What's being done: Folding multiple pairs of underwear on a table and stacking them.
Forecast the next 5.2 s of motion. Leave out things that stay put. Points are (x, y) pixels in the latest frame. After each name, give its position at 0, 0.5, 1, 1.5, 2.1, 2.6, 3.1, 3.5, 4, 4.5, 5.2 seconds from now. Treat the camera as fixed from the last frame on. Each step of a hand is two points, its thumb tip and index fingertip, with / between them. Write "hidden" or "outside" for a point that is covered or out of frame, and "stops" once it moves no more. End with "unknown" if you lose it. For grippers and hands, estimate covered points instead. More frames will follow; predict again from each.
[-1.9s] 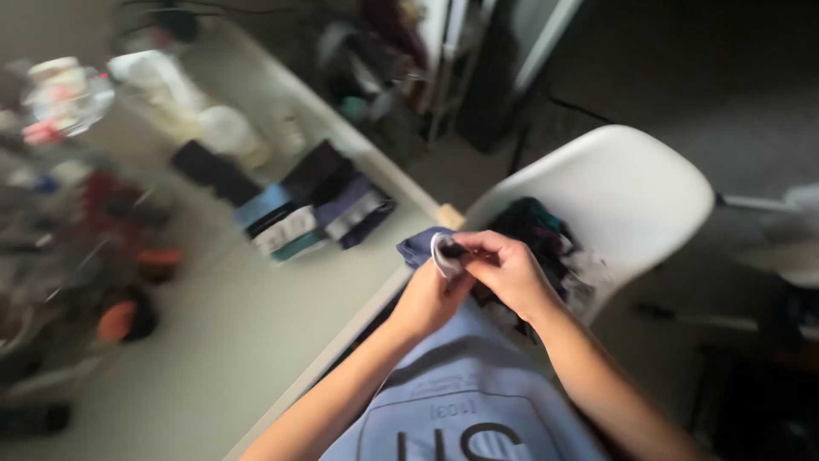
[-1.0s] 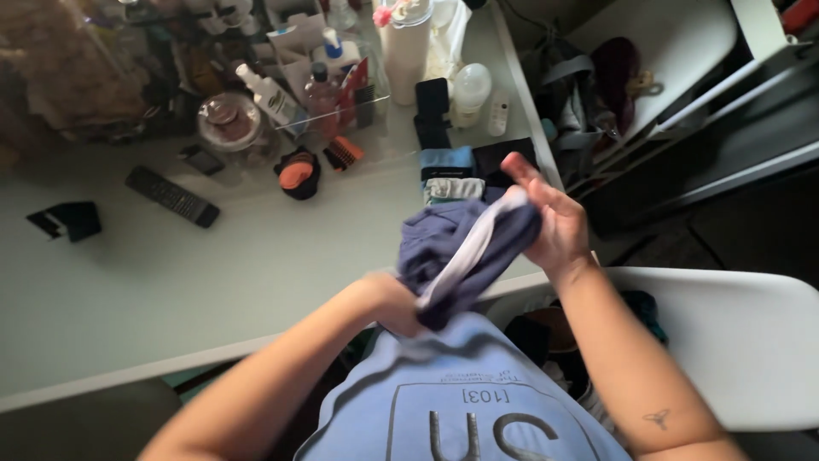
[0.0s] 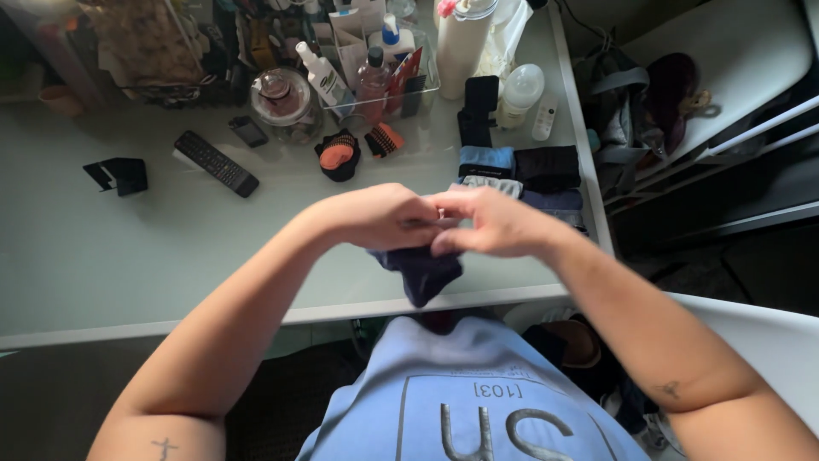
navy boxer briefs with white waistband: (422, 266) (418, 216) (403, 201) (401, 191) (398, 177) (405, 252) (406, 252) (404, 254) (404, 256) (405, 255) (409, 250)
left hand: (435, 245)/(435, 237) (349, 261)/(340, 242) (275, 191)/(275, 186) (314, 203)/(317, 196) (317, 185)/(312, 181) (332, 209)/(324, 184) (347, 271)/(339, 269) (366, 288)/(343, 279) (348, 293)/(336, 276) (325, 298)/(315, 282) (398, 311)/(405, 294)
right hand: (441, 256)/(418, 221) (499, 226)/(492, 226) (522, 173)/(530, 169) (492, 169)/(487, 163) (478, 162)/(485, 158) (454, 193)/(454, 166) (468, 276)/(457, 259) (473, 270)/(470, 261) (489, 268)/(482, 260) (493, 266)/(490, 251) (441, 303)/(439, 289)

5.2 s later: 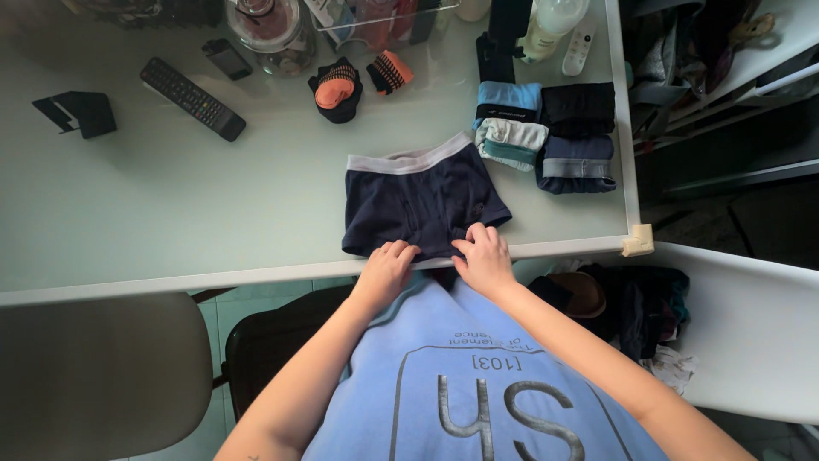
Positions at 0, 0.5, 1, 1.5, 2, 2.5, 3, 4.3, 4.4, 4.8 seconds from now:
navy boxer briefs with white waistband: (422, 202) (417, 207) (412, 218) (385, 144) (391, 195) (386, 199) (388, 195) (389, 204) (390, 207) (398, 209)
left hand: (410, 269)/(417, 251) (370, 169)/(362, 153) (359, 197)/(363, 190) (291, 182)/(287, 178) (315, 223)/(320, 211) (320, 251)/(326, 237) (345, 232)/(342, 229) (363, 230)/(348, 199) (330, 207)/(312, 185) (344, 192)/(337, 172)
right hand: (456, 260)/(454, 245) (461, 190)/(456, 146) (445, 187)/(439, 174) (479, 159)/(479, 150) (401, 107)/(395, 74) (397, 279)/(377, 265) (427, 240)/(422, 230) (425, 231)/(424, 204) (431, 192)/(433, 171) (418, 164)/(421, 146)

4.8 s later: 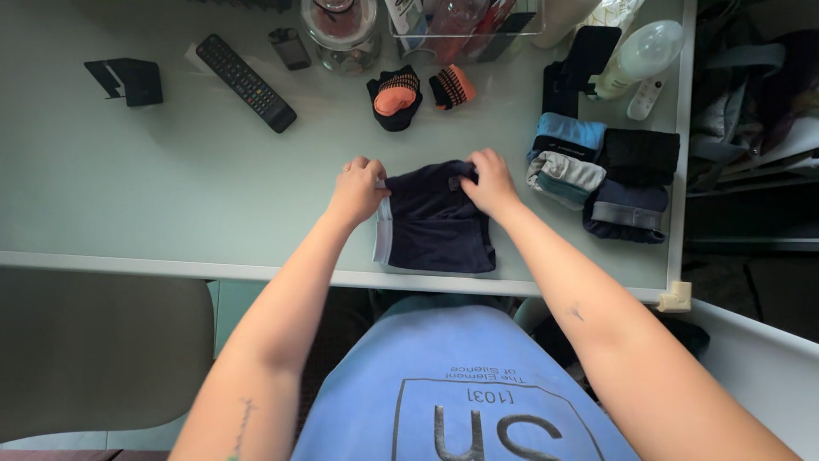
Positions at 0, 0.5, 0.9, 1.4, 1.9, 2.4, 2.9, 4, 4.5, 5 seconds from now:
navy boxer briefs with white waistband: (434, 220) (442, 244) (434, 245) (441, 240) (452, 236) (446, 247) (428, 237) (423, 240) (418, 240) (413, 237)
left hand: (384, 195)/(380, 173) (383, 256)/(393, 248) (401, 246)/(405, 229) (395, 240)/(378, 221) (447, 264)/(429, 228) (421, 244)/(416, 237) (410, 215)/(410, 207) (410, 228)/(417, 210) (406, 231)/(412, 222) (406, 228)/(416, 212)
right hand: (463, 179)/(469, 162) (487, 255)/(478, 249) (463, 247)/(452, 220) (431, 258)/(420, 244) (430, 222)/(429, 232) (443, 206)/(439, 212) (469, 253)/(442, 236) (453, 251)/(430, 241) (453, 251)/(431, 242) (423, 223)/(419, 218)

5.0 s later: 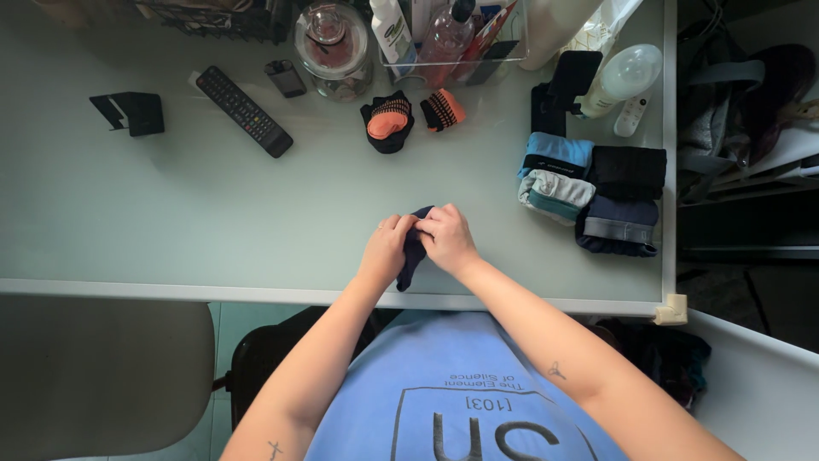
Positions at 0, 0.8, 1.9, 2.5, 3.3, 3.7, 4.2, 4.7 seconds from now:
navy boxer briefs with white waistband: (412, 247) (411, 240) (422, 236) (427, 238) (433, 249) (437, 250) (446, 245) (451, 271)
left hand: (404, 239)/(414, 222) (400, 243)/(408, 231) (415, 241)/(407, 231) (409, 238)/(415, 223) (408, 254)/(418, 227) (419, 259)/(426, 240) (427, 269)/(427, 229) (454, 262)/(463, 245)
right hand: (421, 233)/(417, 229) (426, 233)/(422, 215) (434, 233)/(429, 215) (440, 238)/(432, 221) (451, 245)/(434, 223) (449, 249)/(443, 216) (442, 263)/(443, 239) (456, 273)/(442, 259)

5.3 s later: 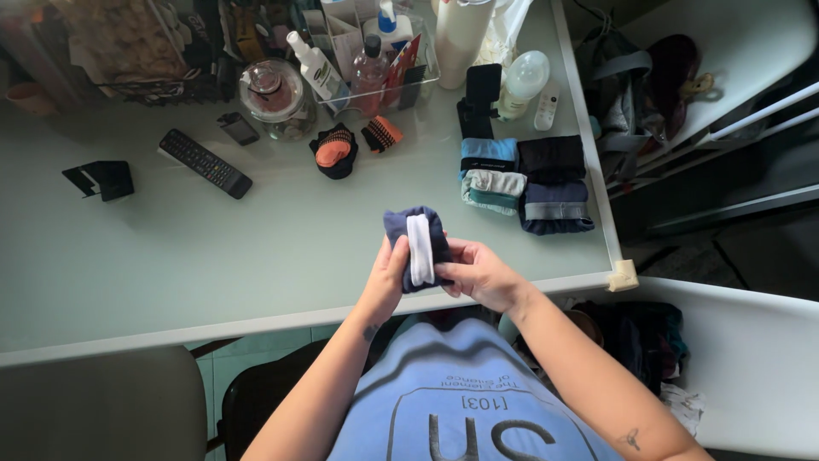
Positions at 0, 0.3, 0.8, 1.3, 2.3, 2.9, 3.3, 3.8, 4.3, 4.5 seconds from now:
navy boxer briefs with white waistband: (418, 248) (427, 251) (432, 243) (427, 251) (506, 169) (492, 171) stops
purple briefs with black waistband: hidden hidden hidden hidden hidden (604, 334) (612, 328) (717, 354) (578, 245) (513, 223)
left hand: (403, 238)/(417, 223) (432, 256)/(432, 241) (442, 244)/(442, 231) (429, 232)/(430, 242) (504, 175)/(493, 150) (540, 300)/(560, 295) (542, 302)/(561, 298) (721, 324)/(761, 290) (502, 227)/(498, 219) (427, 162)/(428, 164)
right hand: (437, 270)/(423, 255) (434, 274)/(430, 254) (436, 269)/(440, 251) (467, 276)/(452, 264) (565, 274)/(552, 271) (621, 348)/(633, 340) (615, 335)/(619, 330) (711, 324)/(699, 327) (667, 195)/(656, 198) (588, 255)/(611, 249)

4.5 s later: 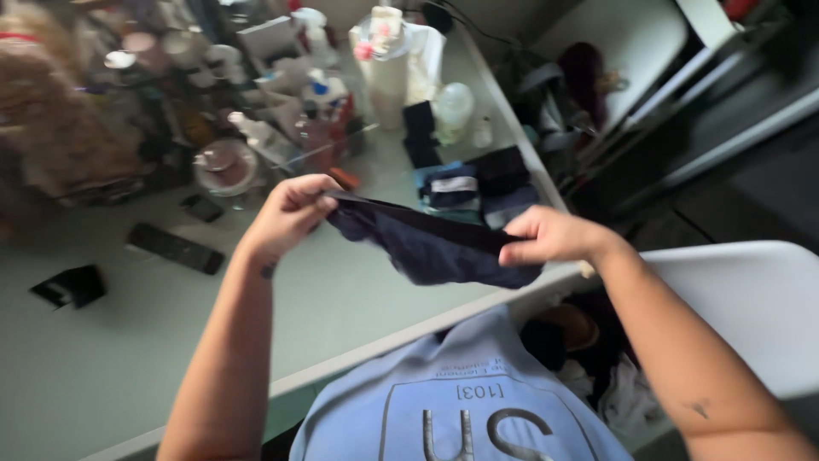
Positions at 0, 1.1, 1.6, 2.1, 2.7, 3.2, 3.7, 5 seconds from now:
purple briefs with black waistband: (433, 243) (336, 240) (334, 287) (337, 294) (351, 294) (356, 292) (338, 299) (357, 311)
left hand: (341, 207)/(342, 208) (246, 272)/(230, 269) (260, 291)/(254, 273) (273, 316)/(271, 314) (297, 295)/(291, 281) (308, 288)/(282, 275) (316, 275)/(314, 281) (328, 291)/(322, 279)
right hand: (508, 258)/(528, 248) (435, 217)/(430, 216) (389, 229)/(378, 205) (355, 343)/(337, 310) (332, 279)/(330, 275) (372, 241)/(377, 217) (319, 270)/(322, 258) (360, 275)/(356, 296)

